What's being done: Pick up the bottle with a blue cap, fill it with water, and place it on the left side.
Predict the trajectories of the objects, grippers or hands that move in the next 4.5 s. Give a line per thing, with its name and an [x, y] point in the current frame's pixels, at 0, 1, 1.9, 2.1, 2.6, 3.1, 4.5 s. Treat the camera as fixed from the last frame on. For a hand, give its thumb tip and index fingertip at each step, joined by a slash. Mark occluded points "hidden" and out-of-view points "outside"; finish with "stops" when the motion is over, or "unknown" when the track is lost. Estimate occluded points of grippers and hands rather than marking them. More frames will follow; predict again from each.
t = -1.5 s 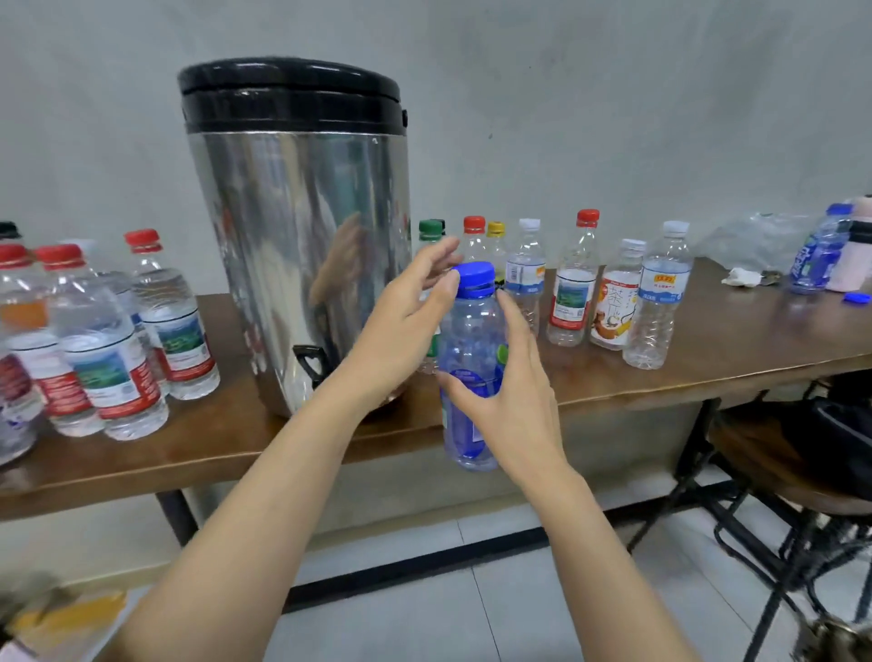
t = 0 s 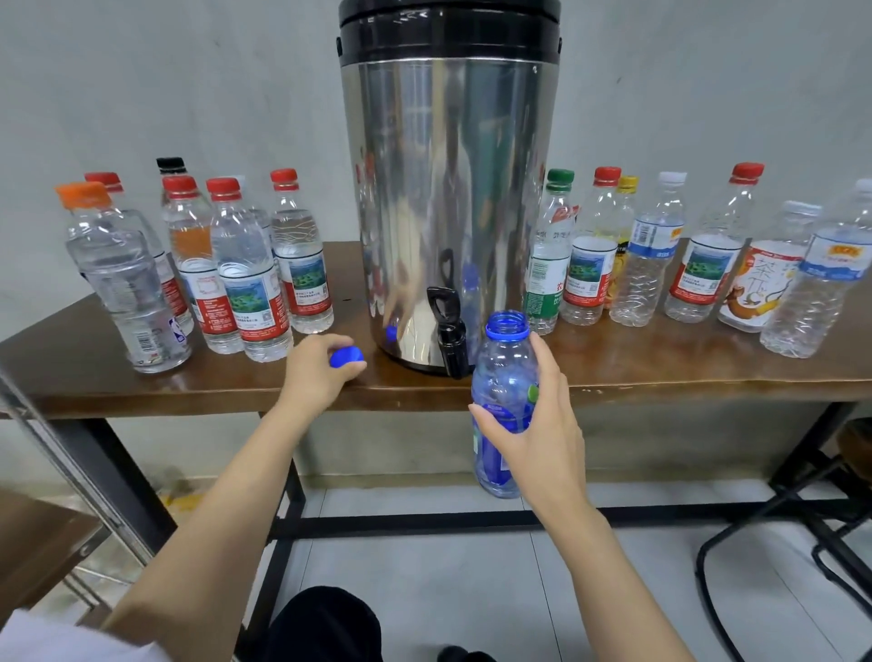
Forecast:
blue plastic bottle: [504, 407] [463, 456] [460, 437] stops
black dispenser tap lever: [443, 303] [445, 302] [439, 342] [429, 342] stops
left hand: [363, 365]/[349, 345] [452, 309]/[458, 283] [458, 353]/[429, 354] [460, 350]/[434, 352] [419, 346]/[426, 340] [419, 345]/[424, 342] [418, 346]/[421, 345]
right hand: [473, 408]/[532, 334] [437, 461]/[481, 389] [431, 442]/[477, 371] stops

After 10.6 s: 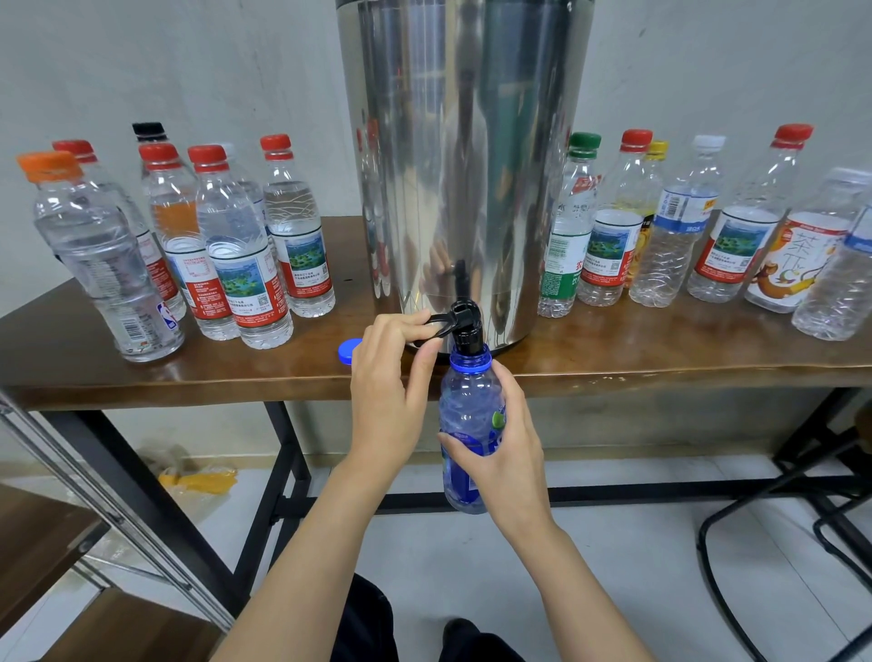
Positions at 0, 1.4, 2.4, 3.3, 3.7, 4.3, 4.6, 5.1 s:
blue plastic bottle: [471, 429] [471, 429] [472, 428] [472, 429] [474, 444] [438, 457] [427, 457] [422, 455]
blue bottle cap: [346, 351] [346, 351] [346, 351] [358, 353] [351, 352] [414, 369] stops
black dispenser tap lever: [440, 324] [440, 323] [438, 325] [458, 288] stops
left hand: [429, 336]/[432, 333] [428, 336]/[433, 331] [431, 333]/[438, 325] [361, 341]/[348, 317] [366, 356]/[351, 330] [428, 376]/[424, 353] [424, 382]/[421, 352] [409, 367]/[425, 349]
right hand: [440, 438]/[490, 364] [440, 439]/[489, 364] [442, 440]/[488, 364] [440, 440]/[487, 364] [441, 455]/[488, 376] [403, 472]/[449, 385] [393, 472]/[438, 383] [388, 471]/[431, 379]

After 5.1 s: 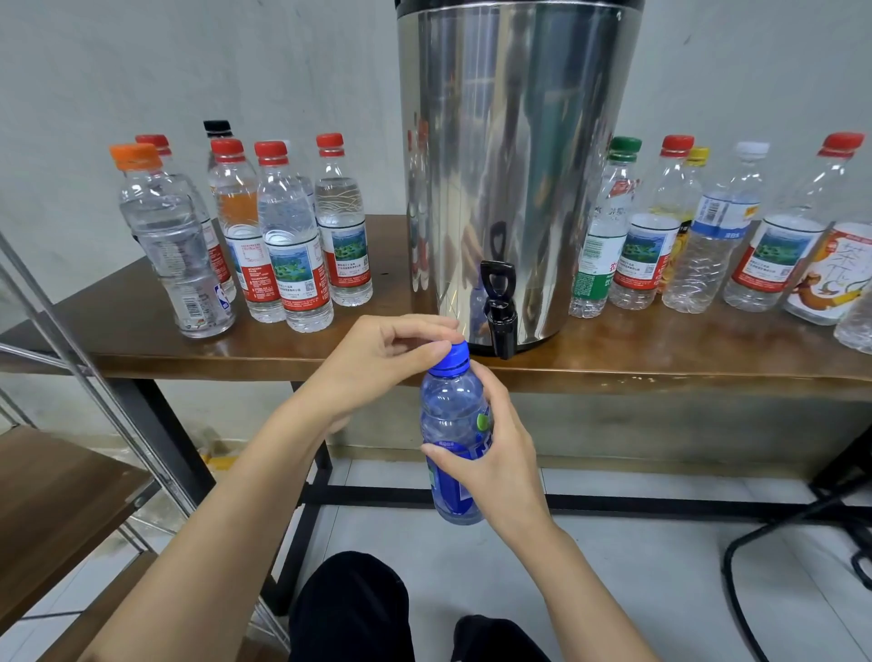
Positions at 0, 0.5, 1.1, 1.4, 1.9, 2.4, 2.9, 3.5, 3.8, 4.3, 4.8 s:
blue plastic bottle: [454, 437] [453, 434] [449, 434] [450, 433] [433, 421] [343, 268] [345, 249] [340, 235] [331, 229] [331, 225] [334, 232]
blue bottle cap: [450, 355] [445, 349] [441, 345] [446, 343] [424, 329] [326, 177] [333, 169] [326, 165] [317, 161] stops
clear bottle with orange cap: [172, 242] [172, 242] [172, 242] [172, 242] [172, 242] [172, 242] [172, 242] [186, 231] [187, 228] [185, 219] [191, 232]
red-capped bottle with red and green label: [292, 239] [292, 239] [292, 239] [292, 239] [292, 239] [292, 239] [292, 239] [284, 239] [279, 234] [279, 225] [282, 224]
left hand: [448, 350]/[463, 334] [454, 345]/[461, 333] [451, 350]/[457, 324] [453, 346]/[456, 326] [428, 323]/[438, 301] [250, 279]/[230, 259] [238, 282]/[116, 265] [271, 285]/[152, 242] [272, 286]/[156, 242] [269, 270]/[159, 235] [237, 281]/[165, 262]
right hand: [421, 449]/[465, 365] [419, 444]/[464, 359] [415, 444]/[460, 358] [415, 441]/[463, 354] [400, 431]/[443, 340] [314, 278]/[361, 195] [314, 276]/[384, 219] [290, 298]/[375, 240] [279, 283]/[362, 233] [289, 274]/[355, 229] [307, 290]/[367, 241]

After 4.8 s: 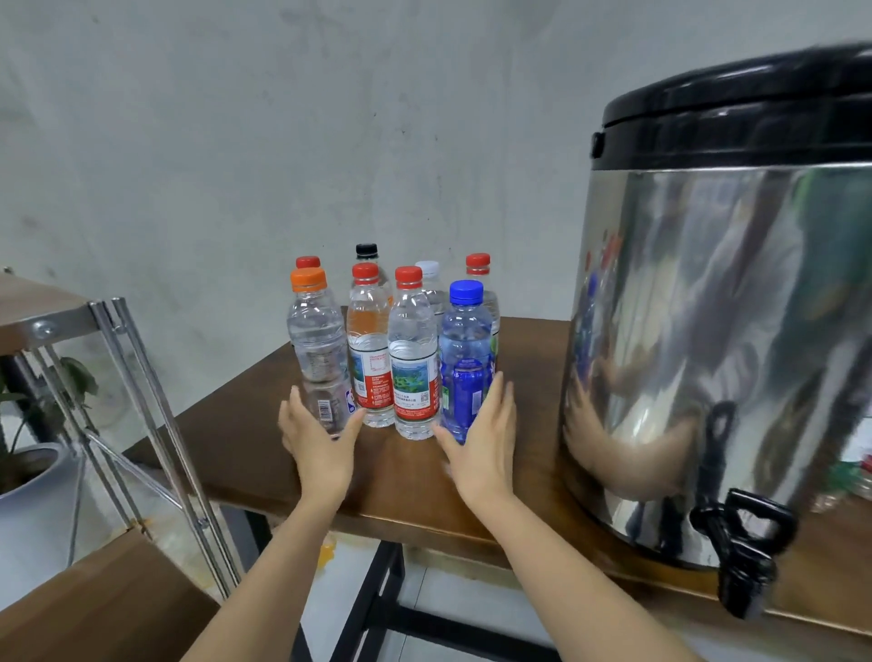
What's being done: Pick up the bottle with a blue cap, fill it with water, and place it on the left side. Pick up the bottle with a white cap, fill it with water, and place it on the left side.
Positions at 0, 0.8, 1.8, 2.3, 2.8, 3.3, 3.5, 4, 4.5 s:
white bottle cap: hidden hidden outside outside outside outside outside outside [547, 523]
left hand: [360, 410]/[294, 385] outside outside outside outside outside outside [840, 459]/[830, 425] [549, 500]/[531, 476]
right hand: [431, 425]/[500, 373] outside outside outside outside outside outside outside outside

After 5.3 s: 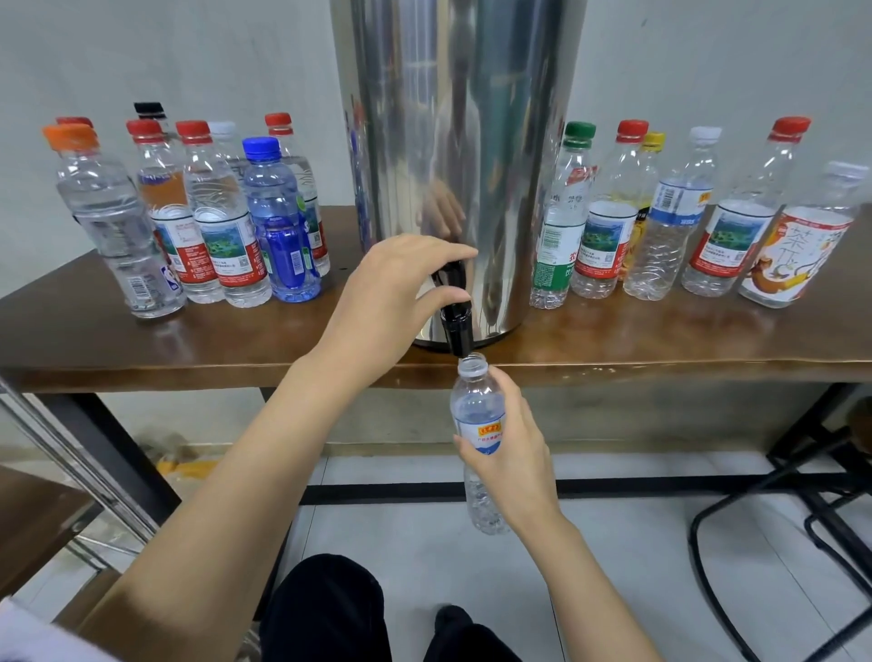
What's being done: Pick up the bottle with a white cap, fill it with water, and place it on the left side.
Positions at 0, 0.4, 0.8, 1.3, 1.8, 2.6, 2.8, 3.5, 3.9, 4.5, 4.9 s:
clear bottle with blue, white and orange label: [481, 440] [469, 433] [468, 430] [461, 430] stops
black dispenser tap lever: [450, 274] [449, 274] [452, 308] [435, 317] [434, 307] stops
left hand: [462, 293]/[468, 247] [463, 295]/[460, 263] [446, 314]/[442, 317] [458, 324]/[437, 320] [427, 317]/[434, 308] [417, 315]/[436, 306] [416, 317]/[438, 307] [414, 321]/[436, 309] stops
right hand: [457, 438]/[487, 368] [446, 433]/[478, 358] [443, 427]/[478, 357] [426, 415]/[476, 356] [434, 409]/[477, 352] [423, 405]/[480, 354] stops

